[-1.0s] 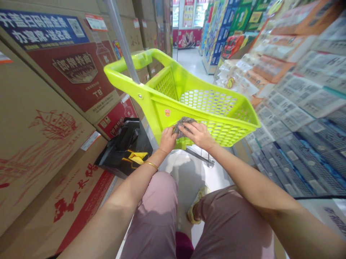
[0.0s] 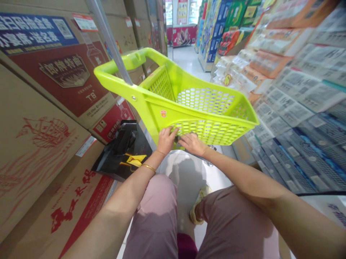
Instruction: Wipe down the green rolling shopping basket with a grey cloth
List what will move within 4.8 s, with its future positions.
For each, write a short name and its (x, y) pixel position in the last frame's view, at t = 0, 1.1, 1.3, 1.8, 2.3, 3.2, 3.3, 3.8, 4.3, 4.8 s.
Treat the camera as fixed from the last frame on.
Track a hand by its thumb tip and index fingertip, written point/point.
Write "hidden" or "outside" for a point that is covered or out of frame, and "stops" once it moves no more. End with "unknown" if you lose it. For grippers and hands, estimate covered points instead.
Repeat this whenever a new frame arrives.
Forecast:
grey cloth: (178, 139) (181, 130) (181, 130) (178, 144) (184, 119) (180, 134) (181, 128) (180, 127) (179, 141) (182, 124)
right hand: (182, 142)/(179, 142) (183, 134)/(179, 130) (183, 135)/(179, 132) (181, 147)/(181, 147) (186, 125)/(181, 121) (181, 139)/(178, 137) (183, 132)/(179, 129) (182, 132)/(179, 129) (181, 145)/(179, 144) (183, 127)/(179, 123)

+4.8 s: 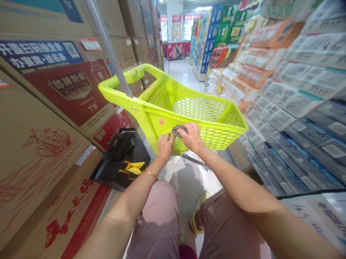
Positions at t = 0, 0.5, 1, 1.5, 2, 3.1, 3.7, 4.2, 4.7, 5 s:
grey cloth: (179, 131) (176, 148) (184, 127) (182, 124) (183, 125) (199, 111) (190, 124) (188, 132) (191, 121) (188, 133)
green rolling shopping basket: (179, 118) (179, 118) (179, 118) (181, 116) (185, 115) (188, 113) (184, 116) stops
left hand: (170, 140)/(174, 138) (169, 142)/(175, 135) (176, 140)/(177, 132) (178, 136)/(178, 130) (177, 132)/(178, 130) (193, 113)/(193, 113) (188, 117)/(187, 118) (185, 121)/(189, 117) (186, 120)/(187, 120) (188, 120)/(188, 117)
right hand: (180, 134)/(176, 130) (179, 150)/(178, 149) (183, 131)/(181, 127) (182, 127)/(180, 123) (185, 129)/(183, 124) (197, 116)/(199, 110) (189, 128)/(189, 122) (189, 135)/(187, 130) (189, 125)/(189, 119) (188, 136)/(186, 131)

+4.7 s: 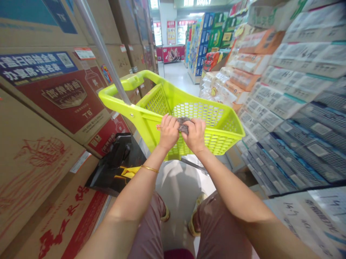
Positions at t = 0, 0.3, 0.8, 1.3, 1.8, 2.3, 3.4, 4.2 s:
grey cloth: (184, 126) (182, 137) (183, 133) (182, 133) (184, 129) (180, 136) (190, 135) (185, 144)
left hand: (179, 124)/(180, 124) (180, 125)/(182, 122) (180, 125)/(181, 121) (180, 125)/(181, 121) (179, 125)/(181, 120) (178, 126)/(181, 119) (184, 141)/(182, 139) (183, 137)/(182, 139)
right hand: (182, 130)/(183, 124) (182, 140)/(180, 135) (182, 138)/(180, 133) (181, 137)/(180, 132) (183, 133)/(182, 128) (182, 139)/(179, 135) (189, 138)/(189, 134) (186, 147)/(185, 143)

